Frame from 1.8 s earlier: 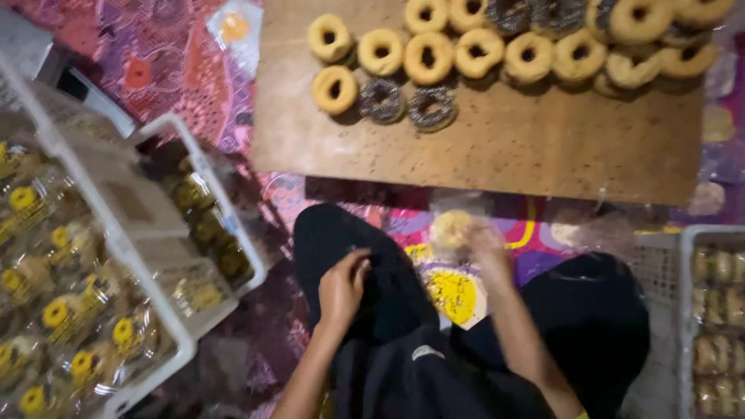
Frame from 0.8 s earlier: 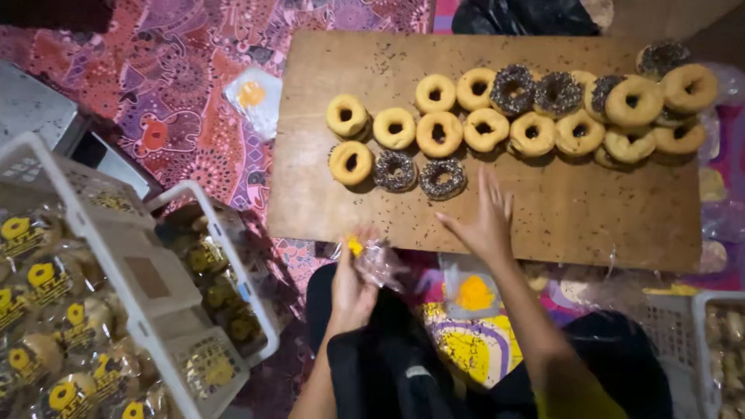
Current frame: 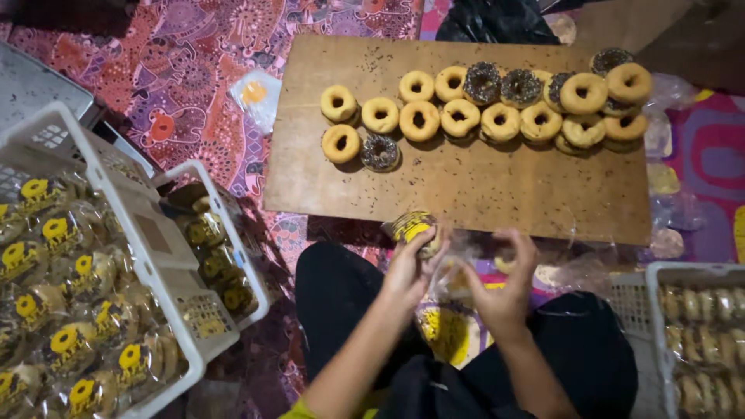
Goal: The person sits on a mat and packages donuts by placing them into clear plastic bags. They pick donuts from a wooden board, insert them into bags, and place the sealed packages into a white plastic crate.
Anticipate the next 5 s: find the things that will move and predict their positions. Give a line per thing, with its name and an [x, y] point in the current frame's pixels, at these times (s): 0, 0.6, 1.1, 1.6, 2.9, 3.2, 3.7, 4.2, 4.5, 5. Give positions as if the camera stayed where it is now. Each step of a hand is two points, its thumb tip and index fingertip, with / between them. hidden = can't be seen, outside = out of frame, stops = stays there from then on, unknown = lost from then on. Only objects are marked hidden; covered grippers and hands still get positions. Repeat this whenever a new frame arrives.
chocolate sprinkle donut: [418, 234] [470, 358] [431, 324] [396, 305] [512, 254] stops
chocolate sprinkle donut: [380, 152] [380, 152] [380, 152] [380, 152] [392, 168] [410, 230] [471, 285] [511, 370] [458, 351] [389, 292]
clear bag with yellow logo: [413, 230] [468, 355] [432, 325] [396, 307] hidden hidden hidden hidden hidden hidden
clear bag with yellow logo: hidden hidden hidden hidden [345, 219] [375, 221] [471, 285] [512, 370] [458, 353] [389, 291]
left hand: [433, 226]/[434, 222] [468, 336]/[474, 331] [410, 294]/[412, 295] [376, 326]/[378, 314] [324, 209]/[342, 197] [379, 212]/[387, 208] [449, 249]/[444, 236] [498, 360]/[525, 356] [454, 296]/[467, 294] [373, 307]/[372, 300]
right hand: [464, 255]/[509, 221] [520, 326]/[514, 300] [449, 283]/[434, 283] [421, 292]/[420, 283] [377, 183]/[415, 139] [412, 260]/[457, 204] [480, 270]/[476, 259] [542, 349]/[527, 301] [464, 317]/[461, 312] [410, 293]/[409, 285]

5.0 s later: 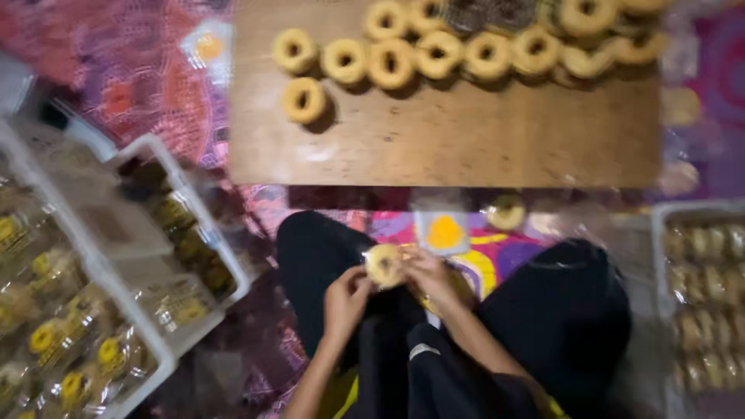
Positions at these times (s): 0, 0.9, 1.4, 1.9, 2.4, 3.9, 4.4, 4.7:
chocolate sprinkle donut: [385, 267] outside hidden hidden hidden hidden hidden hidden
golden donut with chocolate side: [303, 100] [303, 100] [303, 100] [303, 100] [303, 100] [417, 245] [458, 250] [504, 320]
clear bag with yellow logo: [385, 267] outside hidden hidden hidden hidden hidden hidden
clear bag with yellow logo: hidden hidden hidden hidden [456, 257] [413, 207] [454, 240] [500, 303]
left hand: [368, 284]/[368, 276] [517, 312]/[526, 291] [421, 268]/[422, 257] [441, 263]/[427, 227] [436, 255]/[423, 229] [399, 213]/[397, 177] [463, 246]/[471, 234] [491, 285]/[502, 274]
right hand: [407, 268]/[407, 260] outside outside/[739, 409] [444, 233]/[439, 219] [475, 254]/[493, 242] [446, 244]/[430, 233] [481, 289]/[522, 246] [551, 299]/[542, 281]

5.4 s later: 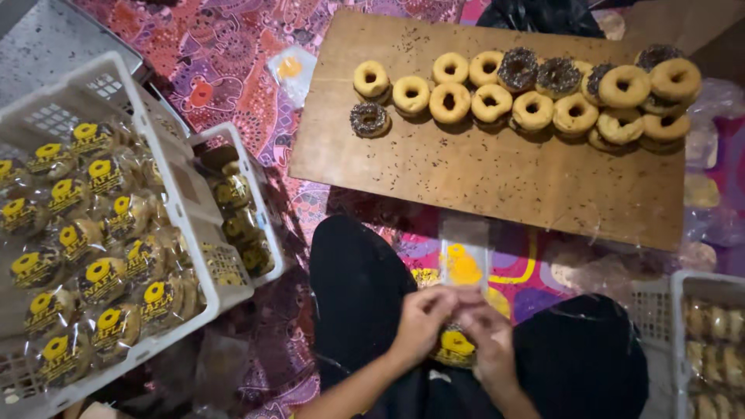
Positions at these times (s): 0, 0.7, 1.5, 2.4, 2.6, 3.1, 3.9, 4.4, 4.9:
golden donut with chocolate side: [456, 342] [504, 245] [542, 247] [542, 247] [542, 247] [542, 247] [542, 247] hidden hidden
golden donut with chocolate side: [624, 86] [624, 86] [624, 86] [524, 245] [515, 243] [532, 309] [449, 271] [519, 248] [547, 246]
clear bag with yellow logo: [456, 342] [503, 248] [552, 219] hidden hidden hidden hidden hidden hidden
clear bag with yellow logo: hidden hidden [447, 229] [520, 214] [508, 230] [532, 301] [447, 272] [518, 250] [537, 253]
left hand: [458, 281]/[473, 288] [446, 270]/[444, 246] [424, 220]/[442, 223] [518, 221]/[518, 207] [518, 228]/[531, 229] [516, 266]/[527, 268] [420, 266]/[424, 267] [450, 290]/[452, 264] [452, 272]/[447, 236]
right hand: [467, 308]/[465, 301] [502, 250]/[514, 245] [476, 260]/[466, 238] [542, 257]/[541, 229] [529, 267]/[592, 224] [567, 287]/[563, 266] [467, 265]/[457, 264] [521, 255]/[530, 247] [449, 234]/[458, 209]

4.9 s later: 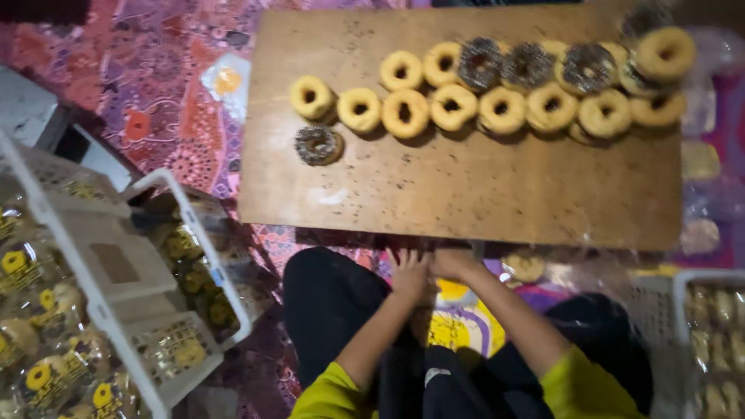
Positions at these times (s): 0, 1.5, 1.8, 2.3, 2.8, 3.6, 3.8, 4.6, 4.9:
chocolate sprinkle donut: [318, 144] [498, 321] outside [470, 403] [418, 289] outside outside hidden hidden
clear bag with yellow logo: hidden [496, 315] [532, 416] [469, 405] [418, 288] outside outside hidden hidden
left hand: [436, 292]/[427, 253] [474, 313]/[478, 292] [513, 384]/[507, 381] [458, 337]/[475, 335] [402, 311]/[400, 301] [546, 370]/[558, 347] [497, 337]/[506, 319] [443, 279]/[424, 245] [431, 253]/[402, 230]
right hand: [427, 255]/[434, 226] [508, 298]/[506, 284] [565, 395]/[569, 378] [494, 347]/[480, 336] [437, 299]/[436, 288] outside outside [438, 258]/[433, 245] [457, 262]/[450, 245]

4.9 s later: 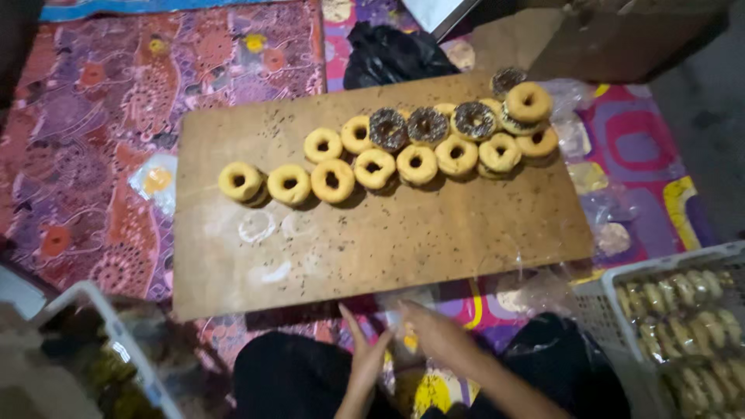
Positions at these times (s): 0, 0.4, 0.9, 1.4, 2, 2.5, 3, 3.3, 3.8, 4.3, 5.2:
golden donut with chocolate side: [527, 101] [515, 109] [450, 355] [456, 409] outside outside outside outside [464, 312] stops
chocolate sprinkle donut: hidden hidden [514, 137] [514, 137] [514, 137] [514, 137] [514, 137] [514, 137] [514, 137] [514, 137] [445, 360]
clear bag with yellow logo: [393, 329] [359, 331] [431, 314] [454, 391] outside [294, 418] outside outside [470, 312] [470, 312] hidden
left hand: [383, 320]/[352, 304] [338, 306]/[363, 298] [424, 309]/[417, 281] [437, 380]/[411, 361] outside outside outside outside [404, 360]/[383, 323] [374, 341]/[378, 328] [420, 332]/[422, 312]
right hand: [409, 324]/[400, 307] [525, 123]/[520, 106] [473, 345]/[452, 332] [474, 387]/[472, 376] outside outside outside outside [424, 323]/[428, 320] [418, 383]/[403, 340] [460, 379]/[513, 326]

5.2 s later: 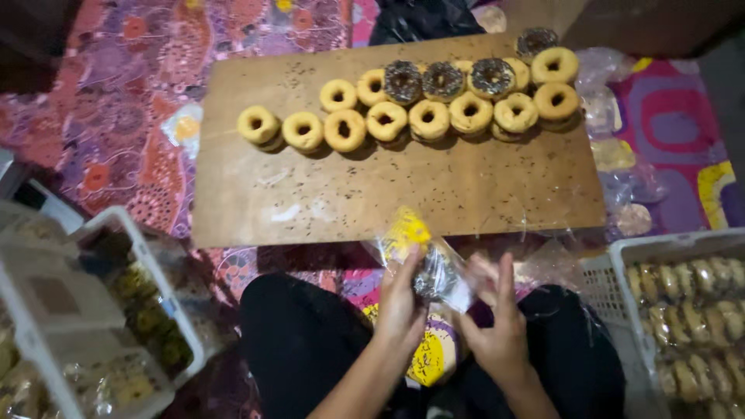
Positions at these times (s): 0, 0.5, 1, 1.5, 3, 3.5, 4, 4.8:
chocolate sprinkle donut: [433, 274] [296, 304] [362, 342] outside [475, 262] [475, 262] hidden hidden
chocolate sprinkle donut: [491, 77] [491, 77] [491, 77] [491, 77] [491, 77] [491, 77] [491, 77] [431, 247]
clear bag with yellow logo: [413, 244] [284, 305] [358, 346] outside [475, 262] [475, 262] hidden hidden
clear bag with yellow logo: hidden hidden hidden hidden [403, 292] [410, 298] [367, 248] [398, 222]
left hand: [414, 253]/[420, 239] [295, 290]/[316, 280] [369, 323]/[371, 304] [390, 410]/[407, 400] [376, 295]/[391, 292] [408, 294]/[430, 282] [356, 233]/[376, 225] [406, 219]/[402, 207]
right hand: [447, 297]/[503, 250] [403, 390]/[394, 387] [392, 317]/[388, 310] [439, 400]/[435, 377] [415, 296]/[409, 289] [411, 324]/[416, 300] [438, 244]/[452, 190] [446, 271]/[497, 210]

